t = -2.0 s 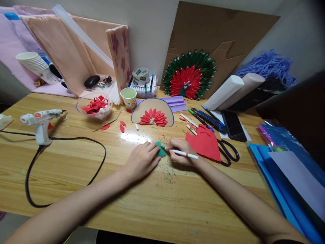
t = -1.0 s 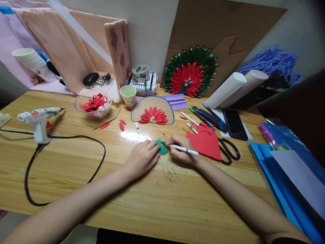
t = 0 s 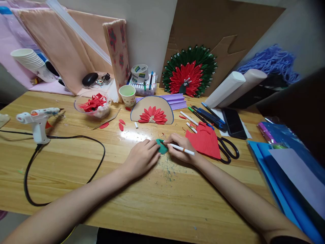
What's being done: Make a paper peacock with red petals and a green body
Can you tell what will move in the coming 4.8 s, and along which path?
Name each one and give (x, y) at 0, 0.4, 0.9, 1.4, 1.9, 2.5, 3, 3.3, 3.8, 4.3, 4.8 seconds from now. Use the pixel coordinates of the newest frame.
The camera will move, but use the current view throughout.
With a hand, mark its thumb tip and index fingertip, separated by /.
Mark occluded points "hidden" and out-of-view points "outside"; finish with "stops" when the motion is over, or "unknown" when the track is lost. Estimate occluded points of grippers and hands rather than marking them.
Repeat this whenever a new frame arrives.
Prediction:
white marker with green tip: (179, 148) (179, 148) (181, 148) (186, 141) (185, 139) stops
left hand: (160, 154)/(160, 151) (160, 154)/(161, 151) (160, 154)/(161, 151) (163, 154)/(159, 139) (160, 159)/(165, 139) (158, 159)/(165, 135) stops
right hand: (169, 145)/(167, 145) (168, 146)/(166, 146) (169, 145)/(167, 146) (174, 136)/(173, 135) (170, 136)/(174, 142) (168, 137)/(176, 147) stops

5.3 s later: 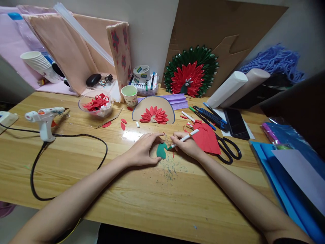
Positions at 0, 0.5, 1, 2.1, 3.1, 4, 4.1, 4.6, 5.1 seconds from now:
white marker with green tip: (184, 138) (184, 139) (185, 139) (183, 141) (183, 142) (188, 154) stops
left hand: (160, 159)/(167, 134) (159, 158)/(167, 134) (159, 158)/(167, 135) (162, 159)/(167, 134) (162, 158)/(167, 134) (163, 156)/(164, 146) stops
right hand: (169, 136)/(177, 146) (170, 138)/(177, 147) (171, 135)/(178, 145) (167, 139)/(175, 149) (168, 140)/(176, 150) (171, 152)/(173, 151) stops

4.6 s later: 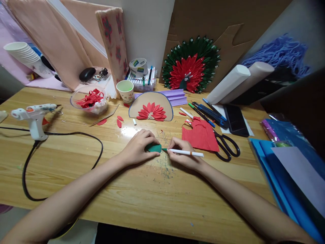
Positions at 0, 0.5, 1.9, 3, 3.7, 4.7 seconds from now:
white marker with green tip: (183, 152) (184, 152) (183, 152) (178, 149) (178, 150) (171, 145)
left hand: (160, 154)/(160, 145) (160, 154)/(161, 145) (161, 157)/(161, 144) (153, 154)/(153, 138) stops
right hand: (168, 151)/(170, 151) (167, 150)/(171, 151) (168, 149)/(170, 149) (166, 148)/(163, 146) (166, 149)/(163, 146) (161, 146)/(154, 143)

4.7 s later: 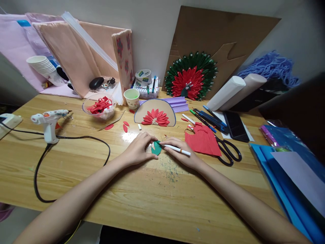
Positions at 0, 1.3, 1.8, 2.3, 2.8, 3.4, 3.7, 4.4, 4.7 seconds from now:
white marker with green tip: (176, 149) (179, 154) (182, 149) (185, 147) (181, 149) (184, 150) (180, 147) (182, 163) (183, 158)
small white marker cap: (140, 127) (140, 127) (140, 127) (140, 127) (140, 127) (140, 130) (152, 137) (160, 158) (159, 151)
green peacock body cutout: (156, 148) (156, 148) (161, 154) (164, 145) (160, 146) (154, 142) stops
left hand: (159, 158)/(158, 142) (158, 159)/(158, 142) (159, 162)/(168, 147) (163, 153)/(163, 138) (161, 156)/(163, 137) (141, 130)/(142, 131) (152, 137)/(153, 138) (156, 158)/(158, 160) (160, 152)/(160, 144)
right hand: (166, 149)/(159, 146) (169, 151)/(163, 149) (167, 150)/(170, 145) (169, 149)/(174, 145) (167, 148)/(172, 146) (176, 146)/(173, 145) (175, 147)/(171, 143) (174, 164)/(171, 164) (175, 156)/(172, 156)

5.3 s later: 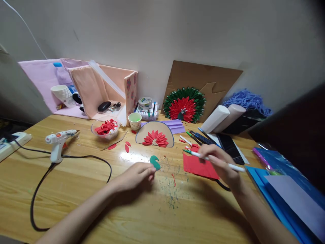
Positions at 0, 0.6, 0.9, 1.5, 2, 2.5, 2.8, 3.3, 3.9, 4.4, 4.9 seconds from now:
white marker with green tip: (213, 161) (170, 161) (170, 161) (174, 158) (173, 163) (180, 150) (185, 149) (178, 147) stops
small white marker cap: (152, 174) (151, 168) (150, 166) (149, 161) (157, 164) (167, 137) (178, 138) stops
patterned paper cup: (135, 121) (135, 121) (135, 121) (135, 121) (135, 121) (136, 119) (136, 121) (130, 146) (129, 150) (125, 148) (123, 153)
light green paper strips: hidden hidden hidden hidden hidden hidden hidden (129, 143) (134, 143) (145, 143) (136, 161)
left hand: (157, 172)/(154, 185) (157, 174)/(158, 171) (157, 174)/(156, 175) (151, 161)/(151, 165) (152, 167)/(154, 172) (145, 124)/(137, 114) (138, 123)/(133, 113) (135, 151)/(128, 131) (133, 156)/(121, 138) (127, 154)/(114, 137) (130, 155)/(119, 139)
right hand: (200, 156)/(193, 159) (163, 161)/(161, 160) (163, 160)/(161, 159) (171, 156)/(168, 159) (169, 163)/(164, 165) (179, 150)/(172, 149) (187, 147)/(180, 148) (137, 142)/(137, 144) (138, 147)/(139, 149) (147, 146)/(148, 148) (128, 151)/(129, 157)

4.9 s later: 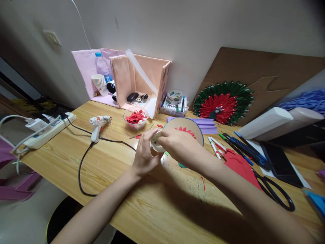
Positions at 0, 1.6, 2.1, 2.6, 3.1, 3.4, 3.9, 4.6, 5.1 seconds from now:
patterned paper cup: (157, 144) (160, 145) (162, 145) (159, 146) (159, 146) (162, 144) (161, 141) stops
right hand: (163, 142)/(162, 149) (168, 145)/(162, 150) (171, 142)/(165, 143) unknown

